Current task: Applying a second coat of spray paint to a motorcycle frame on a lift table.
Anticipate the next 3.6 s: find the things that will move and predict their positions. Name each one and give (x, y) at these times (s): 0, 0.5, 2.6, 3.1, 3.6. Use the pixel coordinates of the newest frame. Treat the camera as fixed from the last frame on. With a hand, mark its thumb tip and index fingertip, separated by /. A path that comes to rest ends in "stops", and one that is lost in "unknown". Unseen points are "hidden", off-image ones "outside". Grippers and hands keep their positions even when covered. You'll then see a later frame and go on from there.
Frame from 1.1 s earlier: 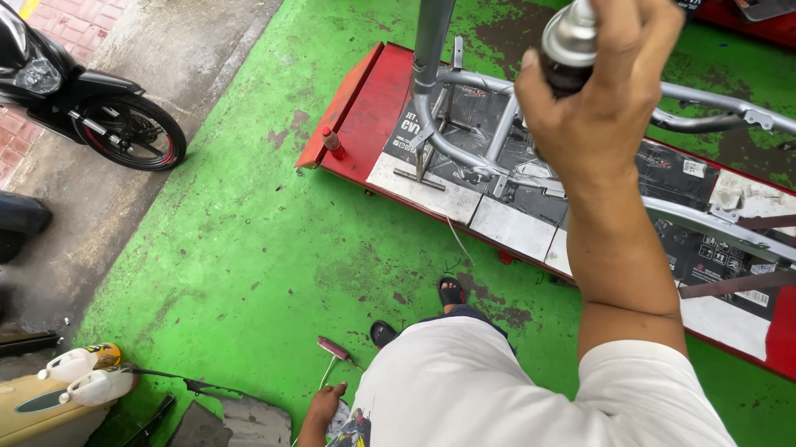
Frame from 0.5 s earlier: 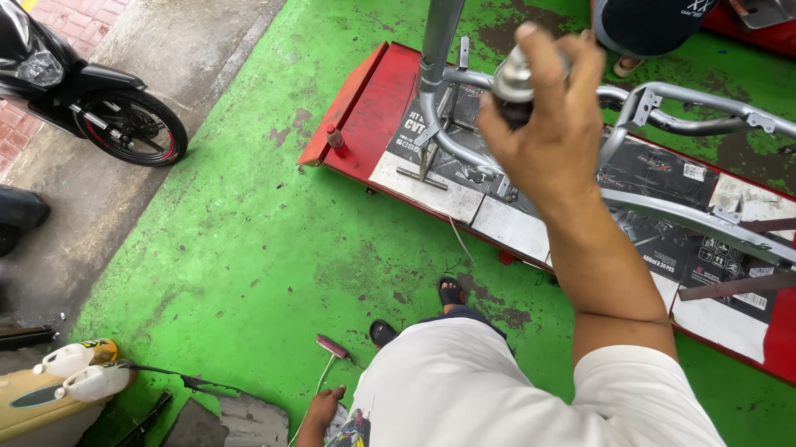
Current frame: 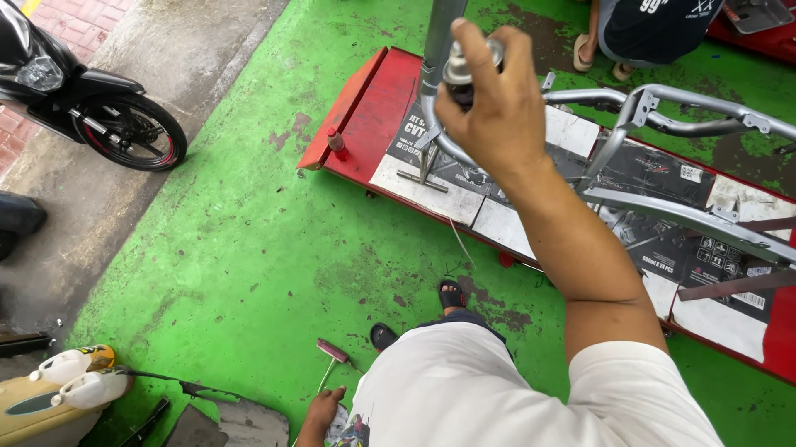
black and silver spray paint can: (469, 72) (451, 67) (520, 14) (467, 99) hidden
right hand: (453, 77)/(467, 22) (439, 76)/(445, 20) outside (453, 111)/(460, 76) unknown

